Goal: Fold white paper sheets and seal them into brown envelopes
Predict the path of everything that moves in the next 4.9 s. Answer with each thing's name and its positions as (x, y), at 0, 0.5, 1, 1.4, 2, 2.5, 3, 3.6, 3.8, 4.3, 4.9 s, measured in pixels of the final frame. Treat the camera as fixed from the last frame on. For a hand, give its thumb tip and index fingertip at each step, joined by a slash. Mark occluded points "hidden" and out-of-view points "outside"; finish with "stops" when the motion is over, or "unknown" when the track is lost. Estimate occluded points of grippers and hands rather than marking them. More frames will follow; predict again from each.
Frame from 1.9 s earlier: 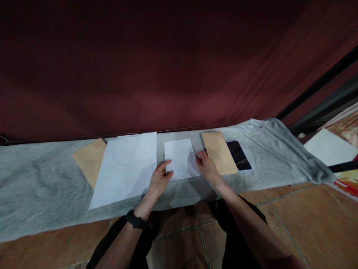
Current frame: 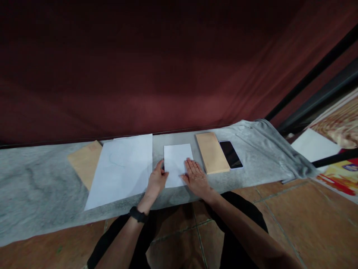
folded white paper sheet: (178, 164) (179, 163) (179, 164) (179, 164) (179, 164) (178, 165) (179, 165) (183, 165) (180, 146) (186, 163) (177, 164)
left hand: (166, 172)/(164, 161) (188, 184)/(183, 168) (178, 182)/(169, 168) (178, 182)/(175, 167) (174, 171)/(172, 159) (174, 160)/(174, 150) (167, 155)/(163, 149) (168, 154)/(167, 155) (161, 144)/(161, 146) (161, 178)/(173, 174) (158, 180)/(170, 171)
right hand: (182, 176)/(185, 162) (183, 184)/(180, 169) (184, 182)/(189, 166) (183, 181)/(184, 166) (182, 169)/(183, 158) (177, 158)/(180, 149) (186, 154)/(190, 146) (187, 152)/(192, 142) (188, 146)/(189, 140) (194, 153)/(189, 152) (195, 174)/(183, 166)

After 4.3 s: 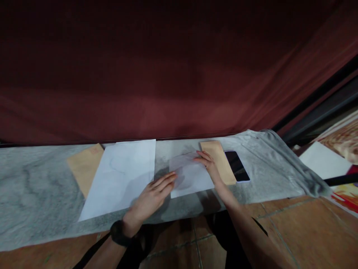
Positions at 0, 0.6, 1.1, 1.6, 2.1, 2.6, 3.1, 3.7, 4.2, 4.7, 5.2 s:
folded white paper sheet: (190, 174) (181, 175) stops
left hand: (164, 190)/(177, 186) (160, 191)/(173, 182) (163, 189)/(171, 192) (184, 195)/(186, 179) (177, 192)/(171, 176) (183, 173)/(184, 160) (176, 167)/(173, 156) (178, 181)/(177, 167) (180, 194)/(176, 177) (172, 204)/(176, 188) (169, 195)/(174, 193)
right hand: (199, 163)/(193, 162) (200, 186)/(187, 177) (205, 186)/(189, 179) (181, 196)/(183, 178) (185, 195)/(192, 177) (179, 168)/(179, 159) (183, 166)/(187, 155) (183, 172)/(187, 159) (184, 187)/(186, 171) (189, 186)/(191, 172) (200, 183)/(189, 177)

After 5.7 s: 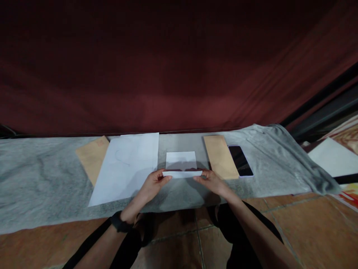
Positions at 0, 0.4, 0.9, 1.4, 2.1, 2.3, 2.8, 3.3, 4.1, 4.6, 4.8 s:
left hand: (171, 177)/(170, 179) (171, 175)/(172, 176) (170, 167)/(167, 173) (169, 164)/(168, 169) (169, 162)/(168, 166) (169, 162)/(168, 166) (169, 162)/(168, 165) (168, 163)/(166, 162) (188, 174)/(182, 161) (178, 170)/(171, 158) (175, 169)/(169, 158)
right hand: (196, 178)/(193, 181) (196, 172)/(196, 177) (195, 164)/(196, 166) (194, 162)/(196, 163) (194, 161)/(196, 160) (188, 163)/(186, 159) (175, 177)/(175, 162) (174, 179)/(174, 165) (184, 174)/(181, 162) (190, 168)/(193, 156) (191, 168)/(195, 156)

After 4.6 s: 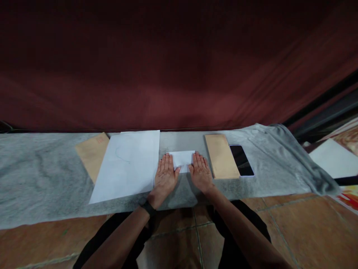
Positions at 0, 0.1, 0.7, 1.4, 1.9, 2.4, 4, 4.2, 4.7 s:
folded white paper sheet: (182, 161) (182, 162) (181, 162) (181, 161) (181, 161) (181, 162) (180, 162) (180, 160) (188, 153)
left hand: (178, 168)/(171, 156) (176, 167)/(169, 156) (185, 169)/(187, 157) (174, 163)/(169, 152) (183, 183)/(185, 167) (178, 178)/(171, 164) (170, 158)/(168, 152) (172, 159)/(170, 152) (181, 161)/(179, 154)
right hand: (191, 166)/(194, 155) (192, 166)/(196, 155) (182, 164)/(182, 154) (189, 163)/(194, 152) (181, 183)/(183, 167) (188, 180)/(195, 165) (183, 166)/(190, 154) (178, 169)/(183, 155) (193, 154)/(184, 155)

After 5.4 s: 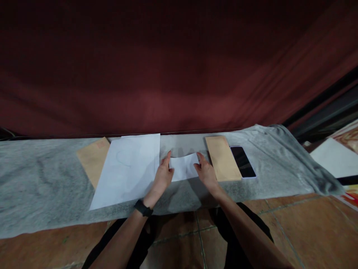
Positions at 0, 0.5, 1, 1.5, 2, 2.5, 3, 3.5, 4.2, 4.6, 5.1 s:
left hand: (171, 169)/(169, 152) (176, 169)/(175, 155) (184, 180)/(181, 166) (174, 178)/(180, 168) (173, 182)/(183, 173) (183, 175)/(185, 163) (183, 170)/(181, 158) (182, 171)/(177, 158) (186, 186)/(181, 169) (185, 183)/(183, 168) (199, 177)/(202, 169)
right hand: (197, 165)/(198, 154) (190, 167)/(189, 156) (187, 174)/(192, 161) (190, 174)/(197, 161) (190, 176)/(196, 163) (187, 172)/(188, 161) (187, 167)/(191, 156) (191, 166)/(195, 155) (189, 184)/(194, 166) (191, 186)/(193, 169) (186, 198)/(186, 182)

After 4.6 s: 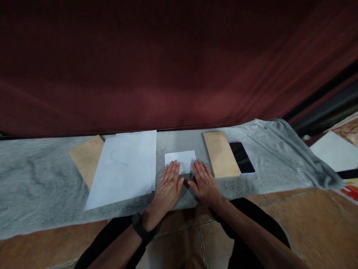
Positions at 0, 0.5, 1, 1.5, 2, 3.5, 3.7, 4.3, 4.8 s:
left hand: (182, 180)/(181, 165) (197, 174)/(200, 166) (195, 162)/(193, 151) (184, 166)/(176, 153) (182, 170)/(170, 157) (191, 178)/(182, 161) (187, 172)/(177, 157) (184, 170)/(180, 157) (190, 177)/(188, 162)
right hand: (188, 183)/(191, 166) (183, 196)/(183, 179) (185, 193)/(184, 177) (189, 186)/(189, 170) (191, 171)/(195, 158) (186, 167)/(189, 154) (187, 167)/(190, 154) stops

